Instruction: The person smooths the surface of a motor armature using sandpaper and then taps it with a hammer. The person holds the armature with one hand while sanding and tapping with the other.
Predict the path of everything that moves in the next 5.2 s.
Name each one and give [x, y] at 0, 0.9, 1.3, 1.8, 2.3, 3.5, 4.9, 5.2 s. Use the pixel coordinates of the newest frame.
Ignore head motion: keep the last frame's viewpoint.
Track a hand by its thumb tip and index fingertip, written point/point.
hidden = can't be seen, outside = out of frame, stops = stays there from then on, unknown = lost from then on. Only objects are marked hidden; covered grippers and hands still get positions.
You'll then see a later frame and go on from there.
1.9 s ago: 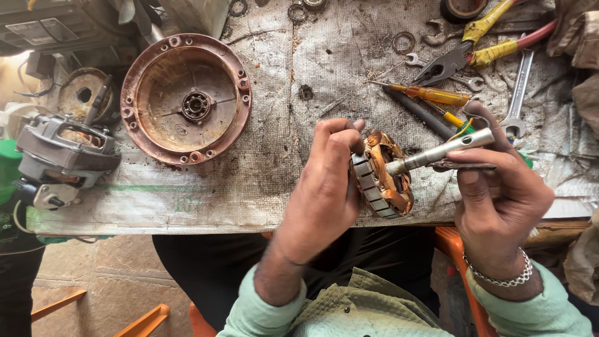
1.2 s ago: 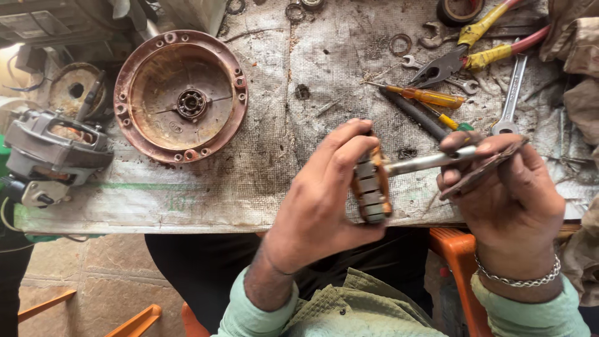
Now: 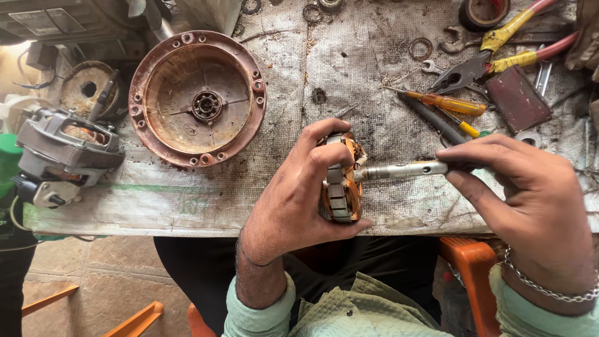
motor armature with copper windings and steel shaft: [346, 178] [351, 183] [350, 179] [348, 179] [352, 179] [364, 182] [358, 181] [357, 181]
folded reddish-brown sandpaper: [518, 98] [518, 98] [518, 98] [518, 98] [518, 98] [418, 156] [543, 139] hidden
dirty beige rag: [586, 51] [586, 51] [586, 51] [586, 51] [586, 51] [586, 51] [586, 51] outside
left hand: [371, 229]/[352, 150] [371, 229]/[365, 164] [374, 226]/[361, 152] [375, 224]/[355, 152] [377, 228]/[360, 140] [383, 212]/[363, 136] [379, 211]/[360, 134] [377, 210]/[359, 134]
right hand: [447, 179]/[441, 155] [459, 183]/[451, 170] [462, 162]/[463, 154] [462, 172]/[466, 164] [474, 169]/[480, 154] [407, 175]/[407, 152] [529, 161]/[521, 144] [579, 95]/[575, 85]

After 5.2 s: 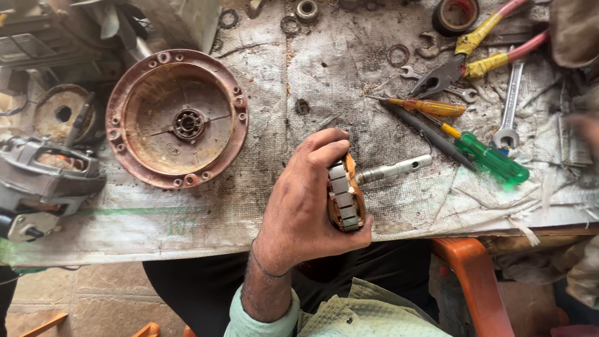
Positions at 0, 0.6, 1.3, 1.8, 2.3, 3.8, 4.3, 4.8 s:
motor armature with copper windings and steel shaft: [347, 190] [347, 188] [347, 186] [345, 184] [353, 189] [355, 199] stops
folded reddish-brown sandpaper: hidden hidden hidden [479, 155] [468, 147] [383, 189] [385, 161] [374, 193]
steel hammer with long handle: hidden [582, 63] [569, 59] [463, 176] [457, 178] stops
dirty beige rag: [577, 37] hidden hidden [563, 105] stops
left hand: [369, 217]/[345, 145] [367, 218]/[345, 144] [371, 219]/[346, 139] [371, 217]/[345, 136] [375, 220]/[356, 143] [376, 227]/[357, 174] [373, 230]/[358, 177] [374, 233]/[358, 180]
right hand: [551, 91]/[546, 82] [533, 71]/[534, 59] [514, 79]/[521, 63] [498, 193]/[492, 164] [466, 192]/[466, 156] [381, 174]/[381, 155] [374, 173]/[372, 155] [373, 186]/[369, 165]

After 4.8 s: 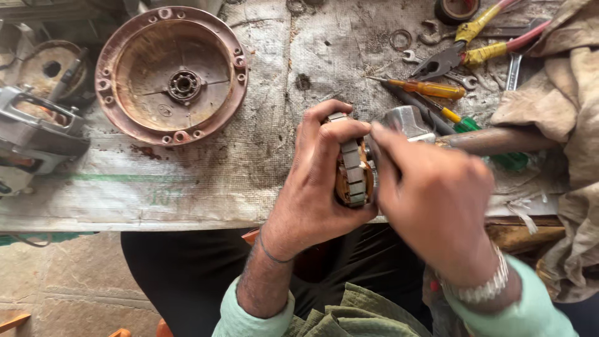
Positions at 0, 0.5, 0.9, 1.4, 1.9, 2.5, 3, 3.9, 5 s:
motor armature with copper windings and steel shaft: [355, 164] [353, 166] [353, 162] [351, 164] [346, 157] [348, 159] [347, 160] [348, 156] [346, 153]
folded reddish-brown sandpaper: [376, 157] [379, 164] [378, 148] [467, 143] [443, 144] [439, 163] [438, 175] [366, 146] [368, 161]
left hand: [374, 202]/[361, 132] [371, 201]/[359, 129] [369, 202]/[360, 127] [374, 198]/[352, 110] [379, 190]/[342, 104] [380, 191]/[345, 108] [380, 192]/[342, 110] [377, 183]/[341, 115] [362, 162]/[343, 114]
right hand: [376, 150]/[372, 128] [375, 143]/[375, 120] [374, 144]/[370, 119] [461, 156]/[485, 100] [448, 159]/[475, 120] [433, 177]/[477, 191] [441, 173]/[486, 148] [372, 141]/[373, 121] [372, 147]/[371, 123]

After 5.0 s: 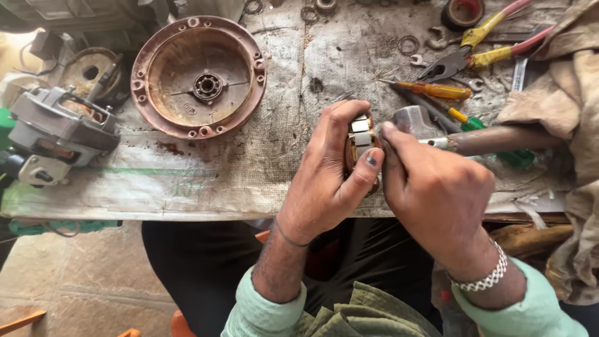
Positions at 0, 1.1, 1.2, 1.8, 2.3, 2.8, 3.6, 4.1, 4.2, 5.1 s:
folded reddish-brown sandpaper: [382, 154] [384, 165] [399, 140] [401, 138] [384, 138] [387, 161] [382, 131] [390, 170] [385, 146] [508, 131]
left hand: [378, 152]/[359, 110] [377, 151]/[359, 107] [377, 153]/[358, 109] [384, 202]/[359, 97] [383, 161]/[350, 99] [380, 154]/[351, 103] [375, 147]/[354, 98] [377, 147]/[353, 96] [376, 146]/[351, 94] [399, 212]/[356, 98]
right hand: [385, 142]/[385, 120] [401, 145]/[400, 132] [397, 135]/[398, 122] [405, 128]/[406, 117] [389, 133]/[389, 116] [389, 140]/[390, 115] [383, 141]/[380, 111] [388, 144]/[387, 116] [379, 139]/[377, 115] [520, 123]/[488, 115]

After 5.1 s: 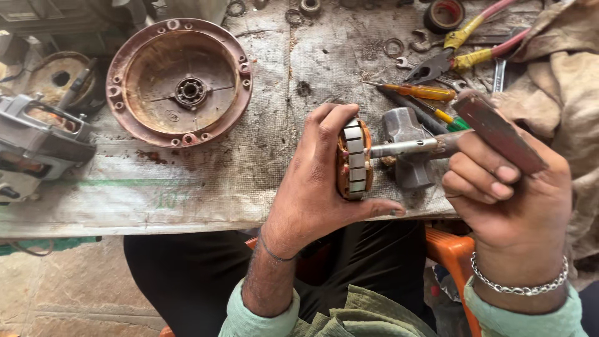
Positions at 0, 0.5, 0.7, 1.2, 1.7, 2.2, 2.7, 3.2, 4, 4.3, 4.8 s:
folded reddish-brown sandpaper: [500, 133] [501, 126] [514, 129] [536, 163] [533, 153] [459, 124] [488, 151] [430, 155] [383, 155] stops
left hand: [398, 214]/[353, 103] [393, 212]/[354, 105] [393, 211]/[354, 104] [393, 209]/[353, 104] [394, 209]/[353, 104] [393, 209]/[352, 105] [392, 208]/[352, 104] [397, 225]/[352, 112] [402, 213]/[358, 117] stops
right hand: [510, 125]/[480, 117] [507, 133]/[467, 89] [524, 145]/[492, 103] [562, 187]/[527, 131] [549, 132]/[528, 109] [465, 152]/[489, 108] [501, 130]/[450, 117] [432, 149]/[429, 119] [384, 140]/[386, 120] stops

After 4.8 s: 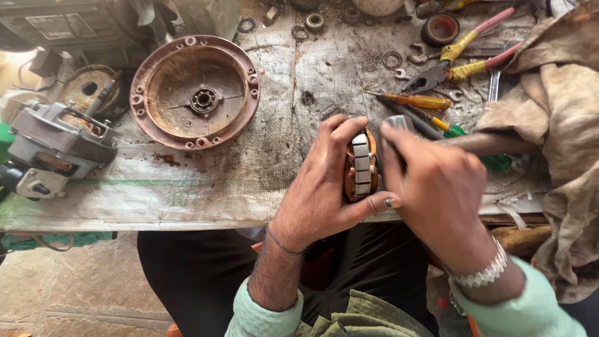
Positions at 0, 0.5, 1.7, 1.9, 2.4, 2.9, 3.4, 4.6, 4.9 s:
folded reddish-brown sandpaper: [383, 157] [381, 158] [379, 154] [383, 172] [376, 151] [385, 177] [387, 174] [378, 156] [379, 172]
right hand: [382, 145]/[385, 125] [383, 152]/[388, 130] [374, 154]/[378, 126] [383, 154]/[385, 126] [376, 156]/[379, 129] [380, 156]/[383, 125] [381, 161]/[387, 132] [371, 153]/[378, 127] [382, 160]/[383, 130]

